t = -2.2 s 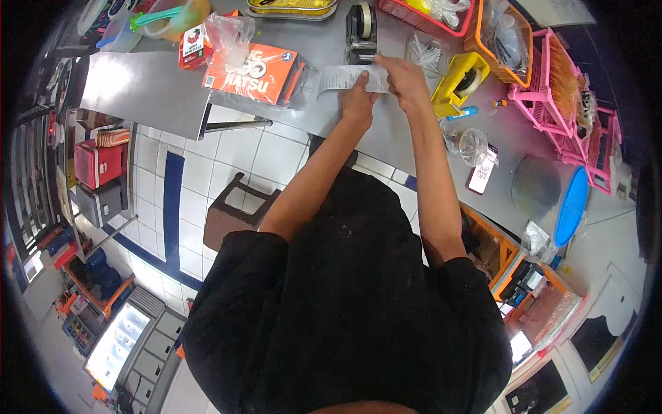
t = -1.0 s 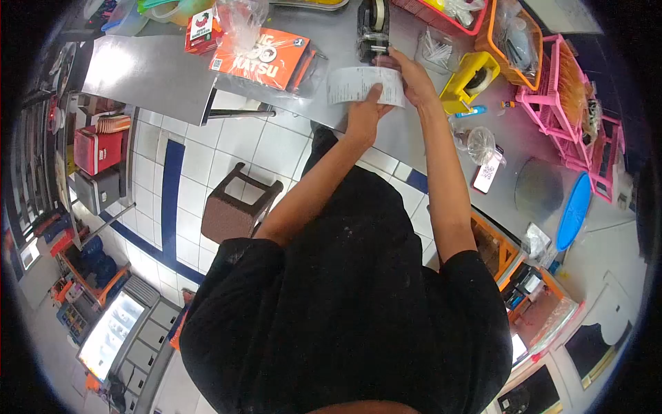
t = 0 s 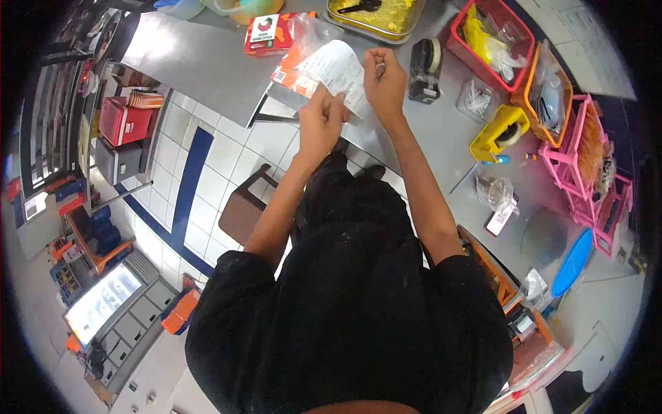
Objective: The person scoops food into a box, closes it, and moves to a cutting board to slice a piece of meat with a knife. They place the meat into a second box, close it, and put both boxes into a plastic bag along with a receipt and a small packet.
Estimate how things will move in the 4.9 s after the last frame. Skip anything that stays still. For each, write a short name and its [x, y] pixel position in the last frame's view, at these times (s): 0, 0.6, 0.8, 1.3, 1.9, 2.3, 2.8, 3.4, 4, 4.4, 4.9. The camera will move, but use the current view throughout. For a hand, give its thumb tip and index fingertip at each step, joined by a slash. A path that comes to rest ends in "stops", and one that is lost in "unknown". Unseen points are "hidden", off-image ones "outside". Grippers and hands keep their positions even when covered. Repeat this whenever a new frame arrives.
white printed receipt: [337, 75] [316, 74] [315, 75] [319, 119] [469, 141] stops
bag of orange food boxes: [300, 70] [329, 78] [330, 78] [343, 121] [452, 160] [452, 160] [452, 160] [476, 152] [427, 160] [449, 165] [458, 143]
drink cup in clear bag: [496, 193] [496, 193] [496, 193] [496, 193] [496, 193] [500, 193] [511, 206] [483, 180] [487, 176] [492, 174] [492, 169]
left hand: [343, 97]/[338, 96] [318, 105]/[304, 95] [312, 105]/[295, 88] [308, 97]/[321, 97] [403, 51]/[407, 53] [446, 129]/[455, 119] [436, 162]/[474, 160] [474, 185]/[486, 181] [469, 175]/[473, 171] [473, 163]/[486, 164] [482, 106]/[480, 98]
right hand: [365, 55]/[369, 55] [349, 57]/[349, 60] [349, 59]/[348, 62] [340, 146]/[342, 140] [504, 213]/[510, 215] [511, 203]/[510, 205] [528, 217]/[519, 218] [454, 191]/[478, 187] [467, 182]/[490, 182] [476, 173]/[489, 180] [480, 174]/[496, 177]

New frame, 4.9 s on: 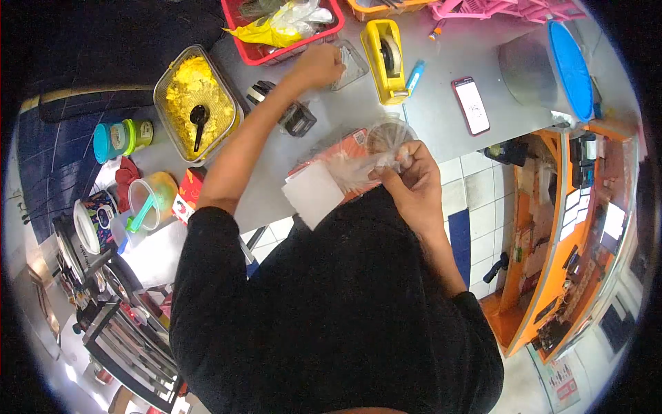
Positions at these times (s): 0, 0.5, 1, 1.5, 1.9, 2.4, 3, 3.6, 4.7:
bag of orange food boxes: [339, 166] [339, 167] [335, 165] [357, 159] [354, 158] [352, 150] [348, 148] [345, 149] [362, 195]
drink cup in clear bag: [391, 142] [391, 141] [391, 141] [389, 140] [389, 141] [388, 143] [393, 142] [398, 145] [413, 135]
left hand: [342, 70]/[335, 65] [338, 69]/[336, 63] [333, 63]/[328, 65] [339, 173]/[334, 177] [337, 189]/[334, 194] [358, 178]/[355, 184] [372, 175]/[365, 177] [371, 177]/[368, 179] [406, 163]/[410, 160]
right hand: [380, 171]/[395, 156] [381, 169]/[395, 152] [383, 162]/[396, 148] [391, 160]/[397, 146] [404, 157]/[398, 149] [397, 168]/[394, 156] [396, 169]/[399, 158] [400, 172]/[399, 162] [412, 159]/[414, 156]

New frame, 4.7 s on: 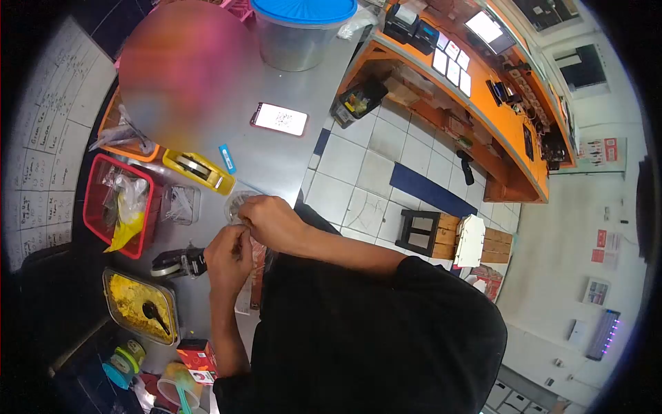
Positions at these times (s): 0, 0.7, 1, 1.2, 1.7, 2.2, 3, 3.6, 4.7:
white printed receipt: [236, 289] [236, 289] [236, 289] [236, 289] [236, 289] [236, 289] [236, 289] hidden [353, 135]
bag of orange food boxes: [254, 274] [248, 271] [247, 274] [246, 274] [251, 273] [255, 275] [256, 281] [256, 279] [407, 123]
drink cup in clear bag: [240, 205] [241, 205] [233, 203] [233, 203] [237, 206] [238, 206] [241, 212] [232, 221] [408, 86]
left hand: [244, 233]/[242, 229] [239, 215]/[239, 218] [238, 219]/[239, 223] [239, 218]/[238, 223] [242, 218]/[239, 222] [244, 221]/[240, 223] [242, 227]/[239, 232] [242, 227]/[224, 226] [420, 65]/[408, 73]
right hand: [252, 222]/[250, 218] [251, 209]/[245, 206] [248, 207]/[241, 207] [247, 209]/[241, 209] [250, 214]/[245, 211] [250, 213]/[246, 210] [247, 202]/[243, 194] [244, 227]/[252, 223] [439, 111]/[435, 112]

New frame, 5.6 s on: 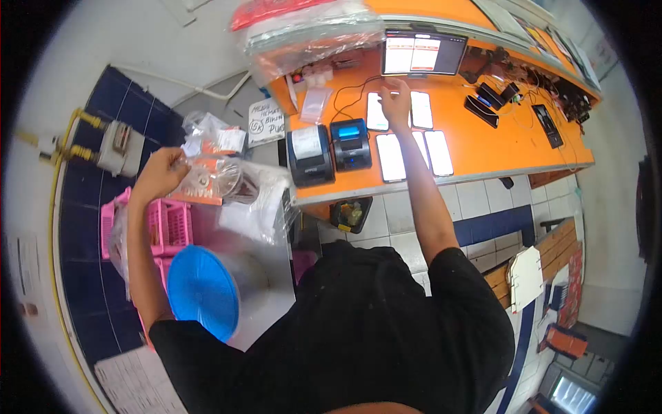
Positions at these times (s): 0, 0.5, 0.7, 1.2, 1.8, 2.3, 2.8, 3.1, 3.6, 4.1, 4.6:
white printed receipt: [191, 273] [182, 184] [179, 183] hidden hidden [176, 173] [180, 183] [180, 183] [180, 183] hidden hidden
drink cup in clear bag: [238, 182] [224, 169] [221, 167] [220, 166] [223, 166] [222, 165] [223, 166] [223, 166] [223, 166] hidden hidden
white printed receipt: [305, 143] [305, 143] [305, 143] [305, 143] [305, 143] [305, 142] [297, 139] [307, 154] [349, 174] [357, 308] [321, 411]
left hand: [186, 168]/[178, 166] [186, 165]/[180, 165] [183, 163]/[179, 164] [182, 160]/[179, 162] [192, 160]/[188, 161] [209, 142]/[201, 136] [311, 187]/[305, 168] [316, 192]/[310, 171] [329, 196]/[312, 170] [350, 323]/[359, 316] outside/[335, 409]
right hand: [382, 88]/[386, 80] [373, 64]/[382, 54] [374, 68]/[383, 59] [377, 74]/[387, 64] [372, 105]/[374, 94] [317, 125]/[321, 119] [295, 139]/[292, 119] [325, 157]/[320, 153] [386, 174]/[382, 172] [359, 312]/[352, 308] outside

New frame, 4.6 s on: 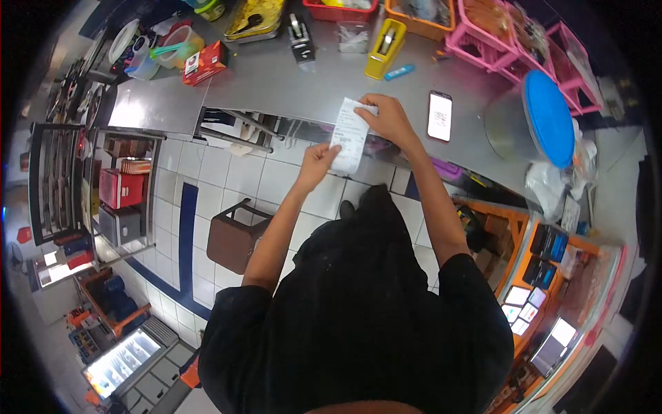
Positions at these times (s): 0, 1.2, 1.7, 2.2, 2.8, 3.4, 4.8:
white printed receipt: [352, 136] [304, 86] stops
slim light blue pen: hidden hidden [351, 80] [298, 67] [302, 69] [305, 74] [331, 75]
left hand: [338, 149]/[342, 154] [272, 80]/[266, 83] [273, 89]/[275, 73] [294, 95]/[295, 75] stops
right hand: [358, 112]/[361, 106] [302, 53]/[323, 43] [365, 107]/[374, 114] [308, 82]/[314, 80] [309, 83]/[315, 83] [309, 85]/[315, 85] [325, 85]/[332, 84]

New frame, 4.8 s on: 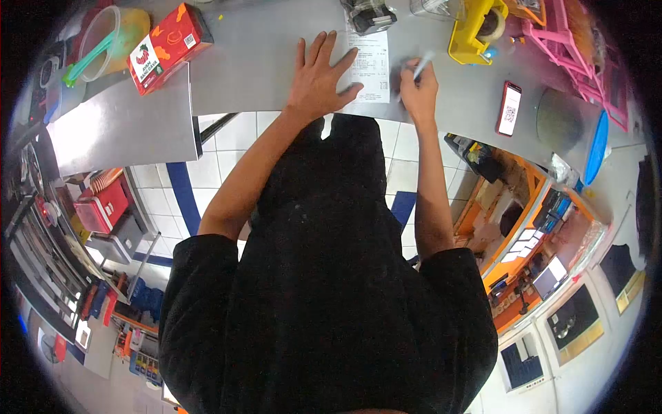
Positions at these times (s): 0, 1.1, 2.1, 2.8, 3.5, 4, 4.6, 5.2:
clear plastic bag: hidden [565, 171] [559, 161] [564, 181] [556, 220] [566, 229] [560, 238] [557, 248]
clear plastic bag: hidden hidden hidden hidden hidden [578, 210] [592, 205] [581, 191]
left hand: [358, 84]/[356, 51] [525, 169]/[532, 166] [542, 175]/[547, 172] [528, 191]/[534, 184] [565, 211]/[559, 206] [577, 220]/[573, 222] [610, 212]/[608, 208] [564, 208]/[555, 204]
right hand: [403, 71]/[408, 66] [561, 178]/[562, 178] [560, 169]/[560, 168] [573, 191]/[571, 192] [563, 222]/[562, 222] [569, 226]/[567, 226] [555, 264]/[555, 260] [568, 272]/[570, 261]

